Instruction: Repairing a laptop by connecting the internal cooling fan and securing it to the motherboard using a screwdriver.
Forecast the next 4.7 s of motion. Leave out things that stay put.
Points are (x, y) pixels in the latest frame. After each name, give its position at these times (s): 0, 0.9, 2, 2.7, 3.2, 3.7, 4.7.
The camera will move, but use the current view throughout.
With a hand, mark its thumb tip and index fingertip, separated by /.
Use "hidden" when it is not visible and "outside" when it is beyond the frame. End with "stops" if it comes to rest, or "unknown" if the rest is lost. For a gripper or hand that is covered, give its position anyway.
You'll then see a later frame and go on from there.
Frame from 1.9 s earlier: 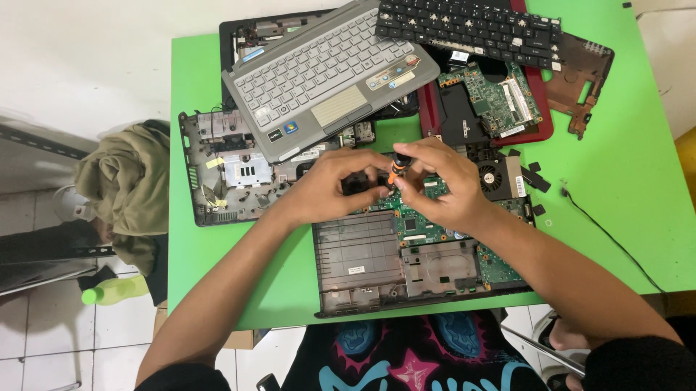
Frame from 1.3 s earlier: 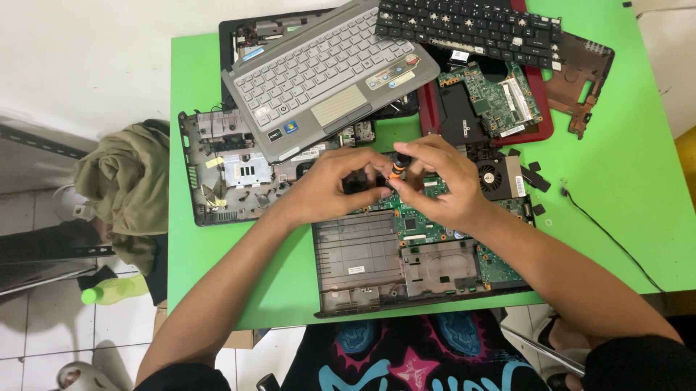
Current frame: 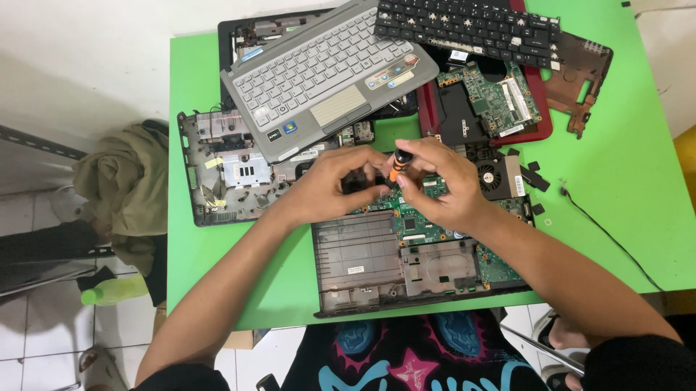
orange and black screwdriver: (398, 166) (398, 166) (396, 170) (398, 174) (393, 177) (380, 179) (370, 184)
left hand: (385, 193)/(394, 175) (385, 192)/(394, 174) (385, 194)/(391, 174) (383, 200)/(389, 186) (379, 202)/(380, 188) (369, 205)/(372, 189) (363, 208)/(363, 192)
right hand: (402, 174)/(400, 145) (401, 176)/(397, 147) (394, 177)/(391, 148) (394, 183)/(405, 148) (395, 186)/(402, 155) (383, 187)/(383, 159) (373, 199)/(371, 166)

